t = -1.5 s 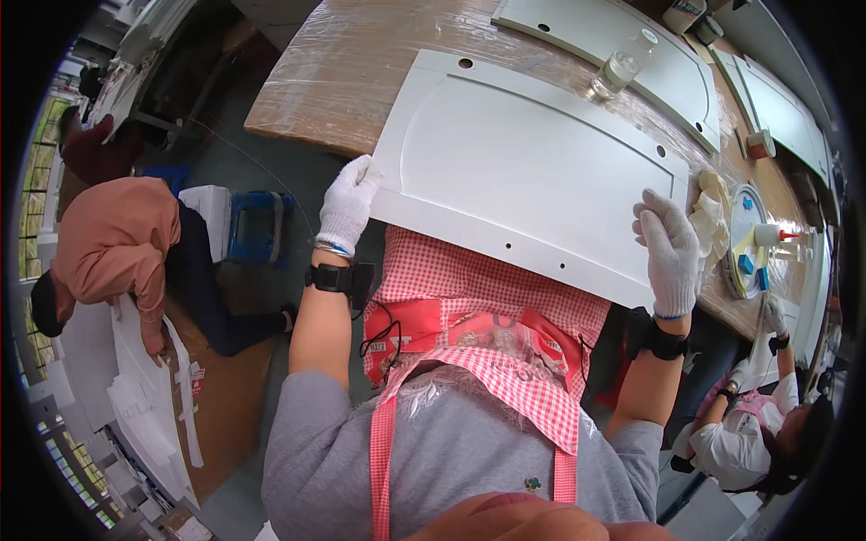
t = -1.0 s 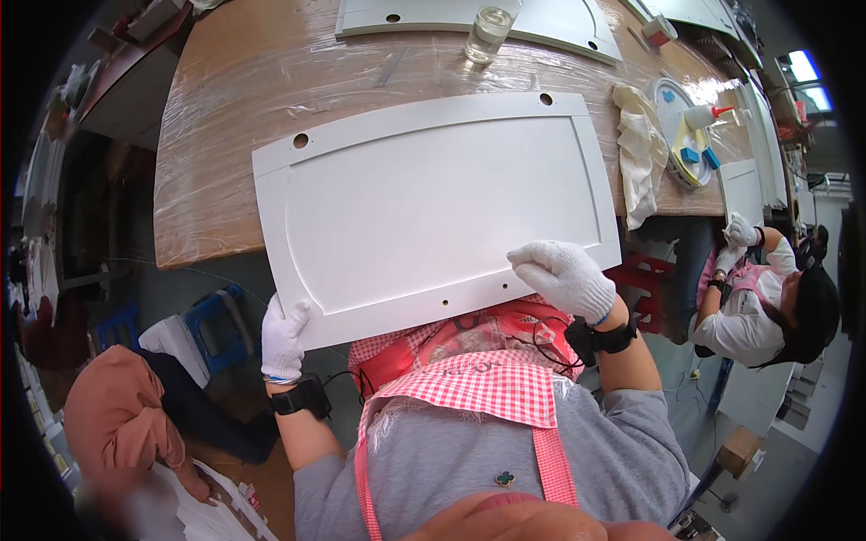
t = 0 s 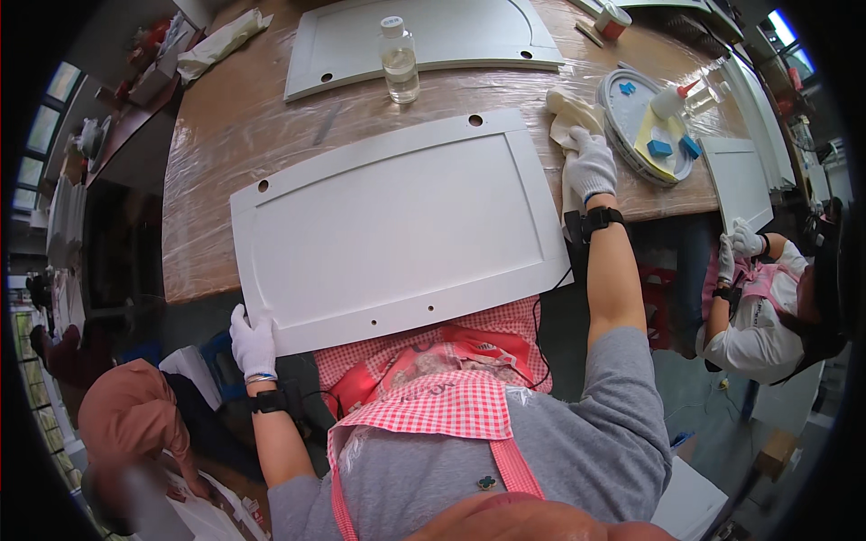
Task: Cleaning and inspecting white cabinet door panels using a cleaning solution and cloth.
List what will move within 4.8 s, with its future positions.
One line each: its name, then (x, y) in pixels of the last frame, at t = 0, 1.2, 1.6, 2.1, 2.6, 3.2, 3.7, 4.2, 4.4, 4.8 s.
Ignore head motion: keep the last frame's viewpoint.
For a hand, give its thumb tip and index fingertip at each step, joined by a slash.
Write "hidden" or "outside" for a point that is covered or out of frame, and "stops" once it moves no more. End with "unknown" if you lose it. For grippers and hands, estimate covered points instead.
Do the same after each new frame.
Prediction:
white cabinet door panel: (399, 230) (421, 224) (421, 224) (421, 224) (421, 224) (401, 234) (395, 239) (396, 235) (425, 229) (425, 229)
clear plastic bottle with white cap: (399, 62) (383, 119) (417, 136) (449, 179) (344, 83) (344, 86) (344, 86) (344, 86) (344, 86) (412, 54)
cream cleaning cloth: (571, 124) (586, 153) (586, 153) (588, 152) (588, 149) (578, 127) (513, 127) (522, 117) (560, 114) (552, 110)
left hand: (261, 309)/(247, 306) (360, 123)/(368, 97) (391, 133)/(404, 118) (416, 181)/(429, 158) (364, 97)/(331, 71) (262, 290)/(231, 276) (259, 278)/(239, 272) (266, 274)/(242, 249) (308, 152)/(281, 126) (410, 85)/(391, 60)
right hand: (571, 149)/(576, 131) (568, 185)/(586, 179) (568, 183)/(586, 179) (569, 183)/(586, 178) (568, 186)/(593, 166) (568, 154)/(574, 148) (499, 159)/(500, 154) (523, 119)/(532, 96) (556, 137)/(566, 121) (554, 133)/(561, 118)

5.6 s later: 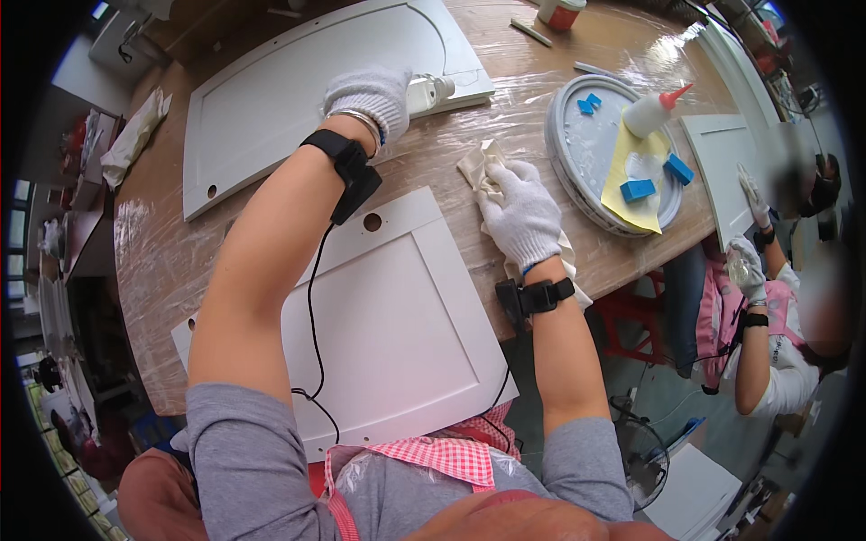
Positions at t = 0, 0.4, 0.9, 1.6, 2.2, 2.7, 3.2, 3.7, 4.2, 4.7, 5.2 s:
white cabinet door panel: (355, 338) (355, 338) (355, 338) (355, 338) (355, 338) (355, 338) (355, 338) (355, 338) (355, 338) (355, 338) (339, 325)
clear plastic bottle with white cap: (410, 95) (278, 163) (270, 179) stops
cream cleaning cloth: (484, 170) (486, 166) (507, 137) (492, 59) (493, 60) (627, 218) (642, 212) (544, 148) (505, 160) (517, 164) (578, 280)
left hand: (387, 109)/(396, 84) (305, 177)/(280, 137) (250, 185)/(242, 154) (251, 168)/(247, 146) (232, 185)/(228, 164) (229, 164)/(233, 143) (236, 164)/(236, 149) (230, 184)/(229, 160) (233, 193)/(226, 166) (241, 181)/(234, 155) (206, 318)/(182, 290)
right hand: (487, 193)/(494, 174) (489, 187)/(496, 171) (503, 155)/(513, 144) (487, 77)/(498, 73) (495, 73)/(501, 66) (663, 79)/(653, 73) (632, 94)/(632, 85) (469, 84)/(474, 86) (480, 84)/(484, 88) (521, 183)/(526, 168) (581, 297)/(578, 285)

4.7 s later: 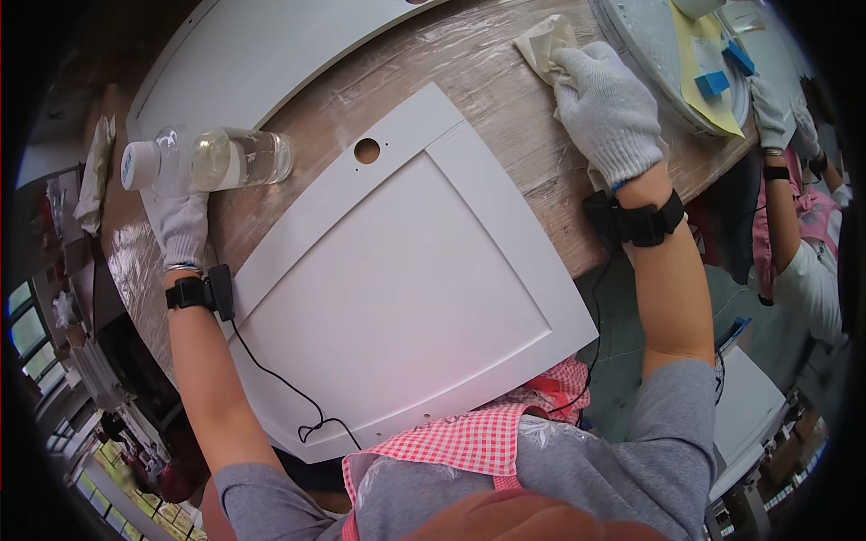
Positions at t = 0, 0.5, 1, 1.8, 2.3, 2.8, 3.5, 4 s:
white cabinet door panel: (392, 281) (370, 295) (371, 290) (408, 270) (396, 280) (398, 279) (413, 275) (399, 281)
cream cleaning cloth: (548, 49) (661, 196) (269, 230) (226, 329) (370, 149) (334, 438) (350, 413) (465, 283)
left hand: (203, 173)/(185, 150) (224, 336)/(189, 318) (296, 416)/(275, 407) (325, 412)/(292, 395) (316, 424)/(328, 405) (304, 433)/(317, 412) (309, 406)/(315, 393) (306, 423)/(311, 412)
right hand: (560, 72)/(561, 53) (668, 218)/(659, 200) (287, 247)/(295, 233) (245, 341)/(244, 331) (349, 162)/(368, 134) (350, 432)/(344, 424) (384, 419)/(377, 407) (501, 303)/(488, 284)

